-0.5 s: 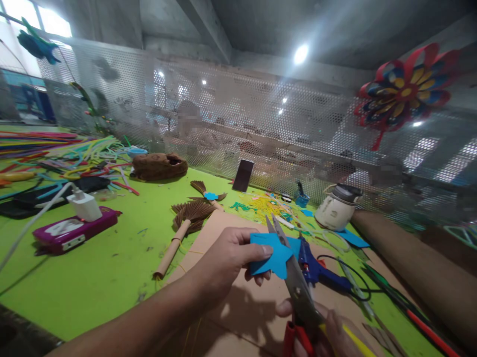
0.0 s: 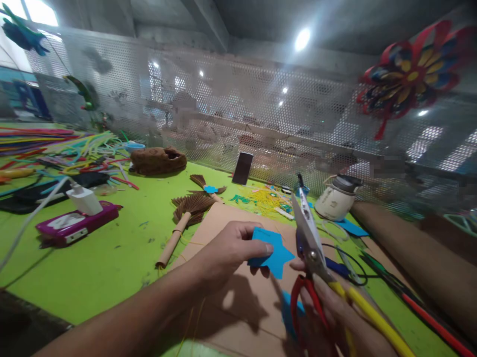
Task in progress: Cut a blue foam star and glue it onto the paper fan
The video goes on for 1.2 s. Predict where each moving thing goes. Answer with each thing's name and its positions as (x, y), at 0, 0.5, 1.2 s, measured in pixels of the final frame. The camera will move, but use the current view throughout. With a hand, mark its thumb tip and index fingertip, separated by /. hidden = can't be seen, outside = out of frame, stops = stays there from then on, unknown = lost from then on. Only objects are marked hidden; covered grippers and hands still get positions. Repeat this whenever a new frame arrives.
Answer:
blue foam star: (271, 252) (283, 271) (288, 271)
scissors with red and yellow handles: (315, 264) (331, 270) (335, 267)
left hand: (276, 249)/(270, 257) (289, 270)/(284, 280) (285, 273)/(280, 279)
right hand: (313, 286)/(301, 267) (309, 279)/(301, 248) (312, 270)/(305, 252)

